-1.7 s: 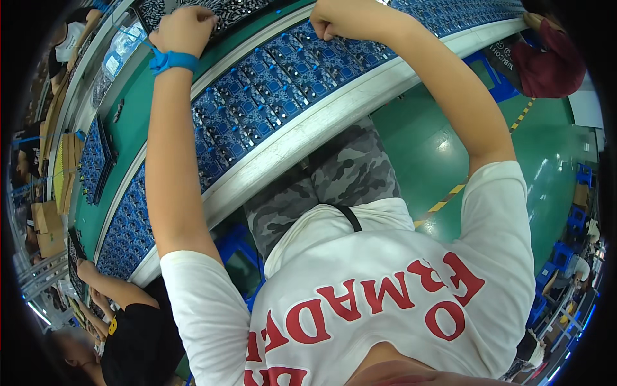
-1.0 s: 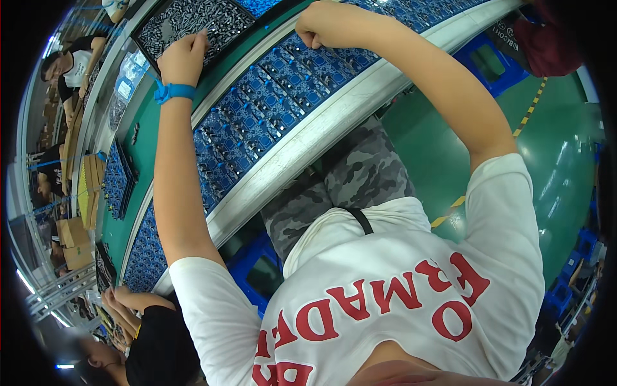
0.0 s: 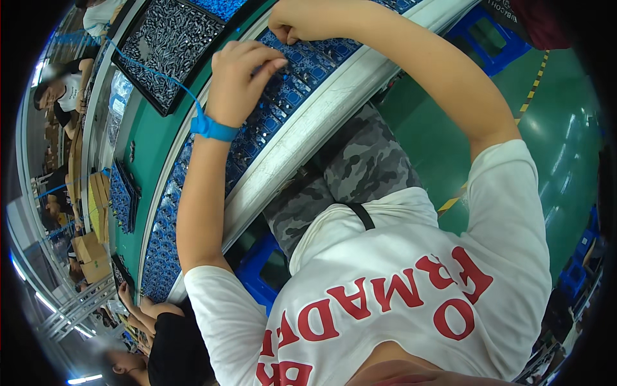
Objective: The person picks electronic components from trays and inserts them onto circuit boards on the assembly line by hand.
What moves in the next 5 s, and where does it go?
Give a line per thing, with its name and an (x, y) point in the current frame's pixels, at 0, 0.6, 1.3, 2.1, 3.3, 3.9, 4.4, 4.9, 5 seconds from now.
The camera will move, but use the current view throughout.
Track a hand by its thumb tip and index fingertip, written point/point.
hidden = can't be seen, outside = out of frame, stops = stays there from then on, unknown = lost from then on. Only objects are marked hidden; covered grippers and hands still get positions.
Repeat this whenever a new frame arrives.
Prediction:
small black capacitor: hidden hidden hidden hidden hidden hidden hidden (245, 51) (266, 67)
left hand: (278, 60)/(278, 54) (289, 62)/(287, 58) (294, 63)/(288, 61) (301, 58)/(295, 58) (296, 61)/(291, 58) (235, 37)/(236, 27) (191, 49)/(187, 48) (233, 54)/(237, 49) (258, 71)/(264, 64)
right hand: (294, 36)/(289, 37) (293, 35)/(287, 36) (256, 10)/(251, 9) outside (313, 49)/(311, 47) (314, 50)/(313, 51) (317, 47)/(314, 50) (315, 50)/(313, 51) (311, 48)/(307, 49)

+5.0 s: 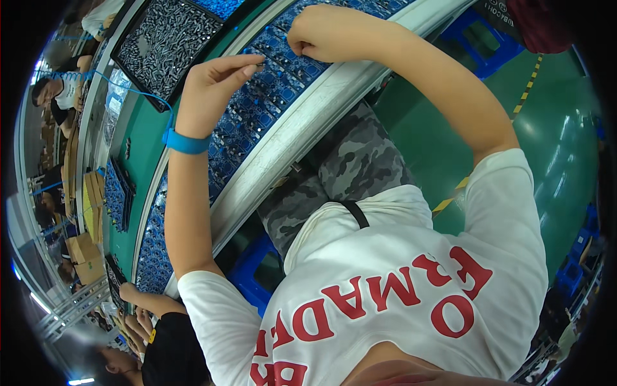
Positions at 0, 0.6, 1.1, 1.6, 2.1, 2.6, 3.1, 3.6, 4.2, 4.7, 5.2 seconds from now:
small black capacitor: (262, 65) (304, 78) hidden hidden hidden hidden hidden hidden hidden hidden hidden
left hand: (254, 68)/(260, 62) (295, 79)/(301, 70) (294, 79)/(303, 76) (292, 80)/(300, 78) (294, 82)/(301, 80) (286, 100)/(289, 98) (291, 103)/(290, 99) (282, 108)/(285, 107) (273, 121)/(278, 120) (271, 116)/(279, 114) (181, 60)/(181, 58)
right hand: (306, 47)/(302, 48) (307, 51)/(306, 53) (309, 52)/(308, 52) (293, 52)/(289, 54) (309, 53)/(307, 54) (291, 64)/(277, 58) (220, 8)/(216, 3) outside (249, 17)/(249, 14) (267, 30)/(263, 28) (264, 33)/(261, 31)

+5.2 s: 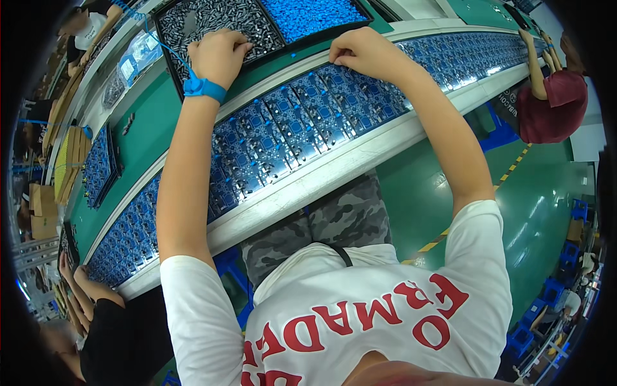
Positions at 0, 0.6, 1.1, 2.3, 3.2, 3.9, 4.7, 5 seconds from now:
left hand: (243, 43)/(242, 42) (253, 43)/(251, 43) (263, 108)/(266, 104) (272, 106)/(277, 99) (268, 102)/(271, 95) (274, 99)/(279, 91) (311, 90)/(321, 87) (308, 89)/(320, 86)
right hand: (337, 59)/(334, 56) (333, 64)/(326, 62) (332, 69)/(326, 67) (341, 62)/(334, 62) (334, 62)/(331, 61) (337, 8)/(337, 7) (348, 0)/(348, 4) (349, 0)/(349, 2)

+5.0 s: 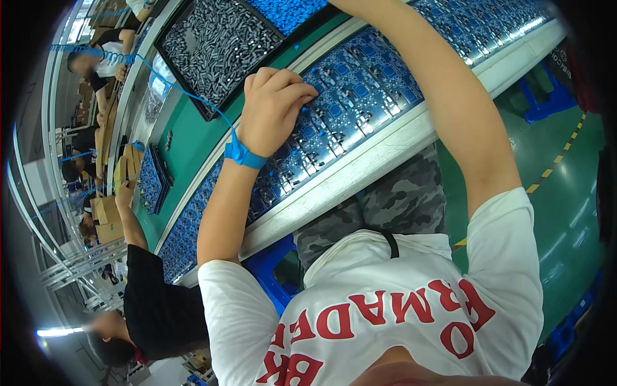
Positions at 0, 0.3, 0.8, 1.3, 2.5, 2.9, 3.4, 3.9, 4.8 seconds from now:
left hand: (303, 98)/(313, 92) (330, 94)/(350, 75) outside/(328, 385) (317, 335)/(295, 319) (263, 169)/(253, 147) (243, 51)/(228, 38) (256, 41)/(237, 25) (261, 34)/(241, 18) (294, 11)/outside
right hand: outside outside outside outside outside outside (304, 41)/(301, 35) (319, 42)/(315, 39) outside

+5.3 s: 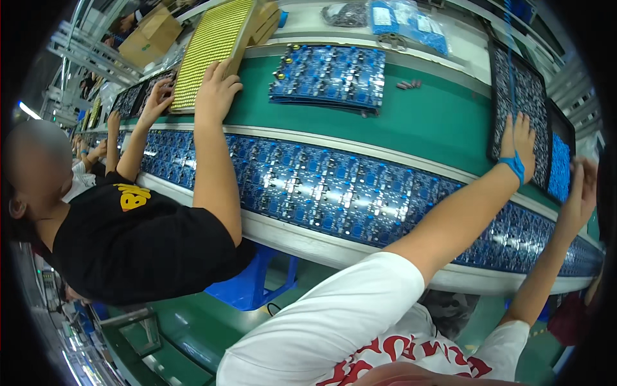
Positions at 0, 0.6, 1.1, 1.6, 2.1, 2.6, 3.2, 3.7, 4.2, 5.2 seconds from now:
small blue component with wire leads: hidden hidden hidden hidden (455, 262) hidden hidden hidden hidden (466, 288)
left hand: (533, 155)/(532, 127) (525, 149)/(523, 122) (522, 144)/(522, 118) (520, 143)/(521, 119) (521, 143)/(521, 117) (522, 141)/(521, 116) (525, 143)/(524, 119) (526, 144)/(523, 118) (528, 145)/(525, 121) (525, 135)/(522, 108)
right hand: (580, 169)/(579, 158) outside outside outside (444, 275)/(466, 286) (425, 312)/(434, 320) (406, 376)/(405, 378) (434, 379)/(422, 379) (462, 349)/(436, 363) (469, 290)/(455, 276)

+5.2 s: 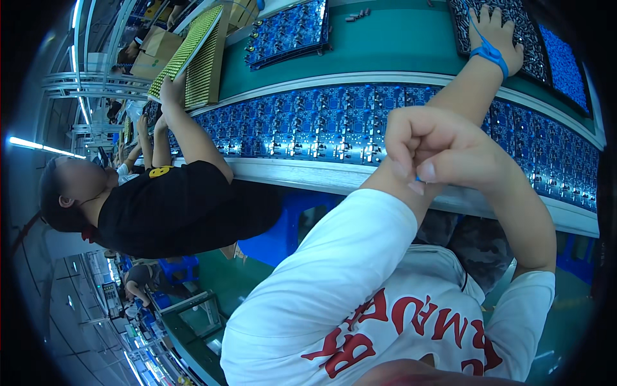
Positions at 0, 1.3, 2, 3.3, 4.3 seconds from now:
small blue component with wire leads: (417, 179) (438, 179) (428, 180) (440, 183) (441, 183)
left hand: (516, 33)/(502, 6) (535, 47)/(521, 17) unknown
right hand: (419, 178)/(400, 163) (440, 179)/(422, 164) (431, 180)/(415, 168) (442, 181)/(428, 168) (444, 183)/(428, 170)

